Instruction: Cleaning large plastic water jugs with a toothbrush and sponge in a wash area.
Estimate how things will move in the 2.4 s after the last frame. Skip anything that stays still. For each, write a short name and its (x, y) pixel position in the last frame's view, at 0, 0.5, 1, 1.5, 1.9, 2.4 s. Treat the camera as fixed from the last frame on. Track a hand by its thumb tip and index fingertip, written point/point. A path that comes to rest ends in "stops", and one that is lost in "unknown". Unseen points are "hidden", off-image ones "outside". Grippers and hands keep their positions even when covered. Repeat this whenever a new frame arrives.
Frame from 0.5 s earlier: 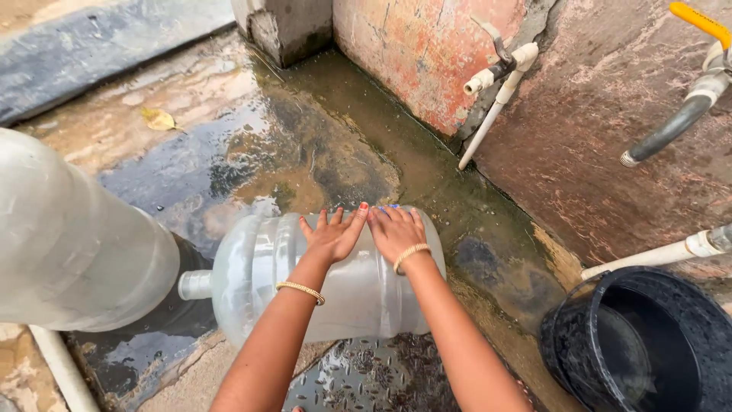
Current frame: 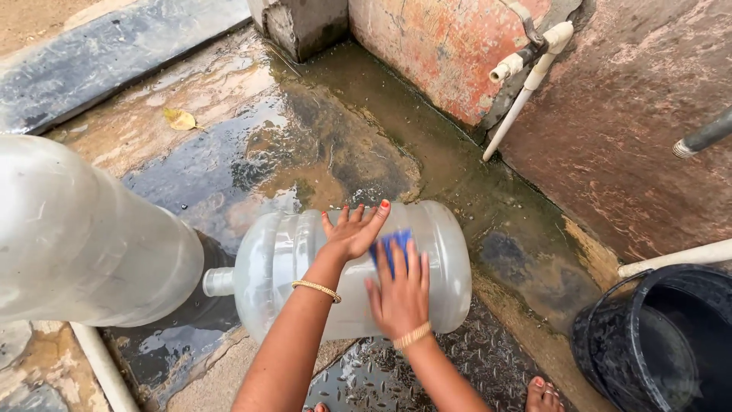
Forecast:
large clear plastic water jug: (349, 272) (350, 275) (347, 279) (344, 287) (341, 283) (348, 288)
blue scrubbing sponge: (392, 248) (349, 340) (360, 348) (411, 264) (403, 222) (449, 310)
left hand: (387, 209)/(374, 204) (387, 207)/(377, 207) (409, 236)/(383, 213) (393, 224)/(376, 215) (379, 221)/(375, 214) (409, 226)/(391, 232)
right hand: (365, 294)/(375, 258) (330, 373)/(328, 339) (341, 367)/(343, 331) (389, 300)/(404, 263) (393, 229)/(395, 211) (432, 325)/(439, 291)

